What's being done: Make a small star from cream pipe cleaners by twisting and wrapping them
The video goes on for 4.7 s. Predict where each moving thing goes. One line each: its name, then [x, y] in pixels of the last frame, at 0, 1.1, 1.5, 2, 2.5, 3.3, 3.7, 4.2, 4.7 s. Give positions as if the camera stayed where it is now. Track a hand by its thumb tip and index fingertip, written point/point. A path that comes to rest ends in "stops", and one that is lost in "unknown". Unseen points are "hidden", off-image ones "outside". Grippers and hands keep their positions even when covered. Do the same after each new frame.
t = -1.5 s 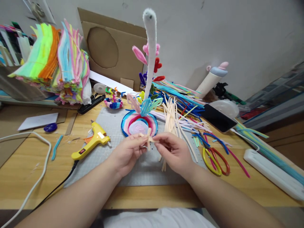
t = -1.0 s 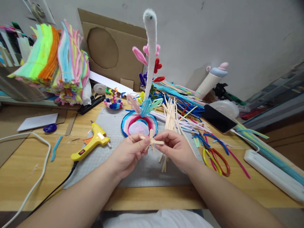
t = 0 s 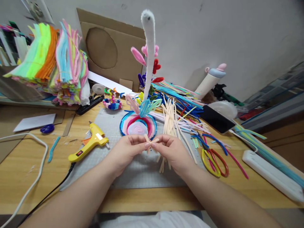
cream pipe cleaner star: [150, 143] [158, 161] [152, 146] [150, 141] [151, 143] [152, 148] [149, 142] [154, 147] [154, 151]
left hand: [153, 144]/[153, 147] [159, 164]/[157, 167] [155, 146]/[152, 151] [152, 141]/[150, 146] [154, 145]/[152, 146] [156, 148]/[151, 152] [152, 142]/[148, 149] [155, 148]/[152, 150] [157, 153]/[154, 156]
right hand: [151, 144]/[153, 144] [158, 153]/[158, 152] [159, 149]/[154, 152] [155, 148]/[153, 149] [156, 149]/[156, 150] [159, 149]/[155, 148] [160, 147]/[156, 143] [162, 151]/[157, 151] [159, 150]/[156, 151]

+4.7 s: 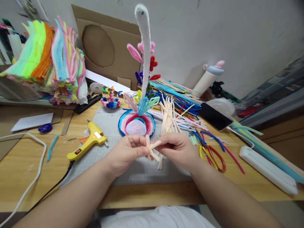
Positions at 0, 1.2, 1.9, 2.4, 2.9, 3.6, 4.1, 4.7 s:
cream pipe cleaner star: [151, 148] [151, 148] [150, 143] [151, 145] [148, 140] [151, 145] [150, 148] [148, 140]
left hand: [154, 150]/[151, 153] [154, 148]/[151, 149] [152, 143]/[149, 143] [154, 147]/[150, 147] [151, 140]/[147, 143] [154, 145]/[150, 148] [154, 150]/[146, 149] [151, 141]/[146, 143]
right hand: [156, 147]/[153, 148] [156, 149]/[154, 150] [153, 144]/[153, 142] [152, 145]/[154, 146] [150, 148]/[154, 145] [155, 145]/[155, 144] [153, 151]/[151, 151] [149, 144]/[149, 140]

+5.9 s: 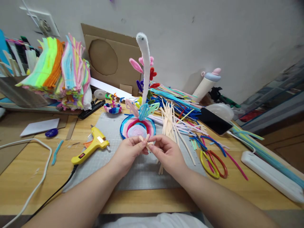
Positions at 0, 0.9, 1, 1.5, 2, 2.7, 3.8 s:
left hand: [150, 141]/[148, 147] [150, 143]/[148, 149] [150, 142]/[148, 149] [150, 143]/[148, 149] [149, 141]/[148, 145] [150, 143]/[146, 152] [148, 137]/[148, 143]
right hand: [149, 146]/[149, 144] [153, 149]/[150, 149] [153, 149]/[150, 148] [152, 152]/[147, 153] [151, 149]/[148, 149] [151, 151]/[149, 146] [151, 143]/[153, 148]

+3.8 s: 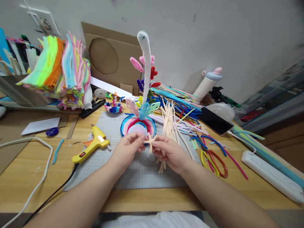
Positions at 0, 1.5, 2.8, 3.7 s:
cream pipe cleaner star: [151, 141] [148, 144] [149, 146] [147, 147]
left hand: [148, 137]/[148, 142] [151, 142]/[149, 145] [153, 144]/[149, 147] [150, 144]/[146, 149]
right hand: [151, 143]/[153, 147] [178, 110]/[176, 113] unknown

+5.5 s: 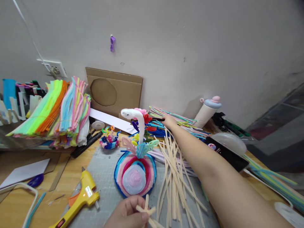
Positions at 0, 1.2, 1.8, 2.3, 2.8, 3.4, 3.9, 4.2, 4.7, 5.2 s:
bunch of black pipe cleaners: [159, 118] [162, 116] [169, 97] [168, 127] [167, 116] [166, 110] [168, 141] [168, 132] [167, 120] [166, 116]
pile of cream pipe cleaners: [174, 173] [174, 173] [174, 173] [174, 173] [179, 154] [178, 160] [178, 166] [178, 170] [178, 178] [178, 178]
pile of blue and multicolored pipe cleaners: [173, 125] [167, 123] [172, 128] [170, 123] [167, 118] [172, 127] stops
right hand: [162, 120]/[162, 119] [167, 116]/[168, 114] [174, 105]/[175, 104] [170, 128]/[170, 126] [174, 120]/[174, 120] [171, 115]/[172, 115] [171, 145]/[168, 142] unknown

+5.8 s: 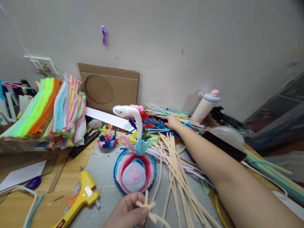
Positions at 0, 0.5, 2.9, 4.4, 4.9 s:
bunch of black pipe cleaners: [161, 118] [160, 114] stops

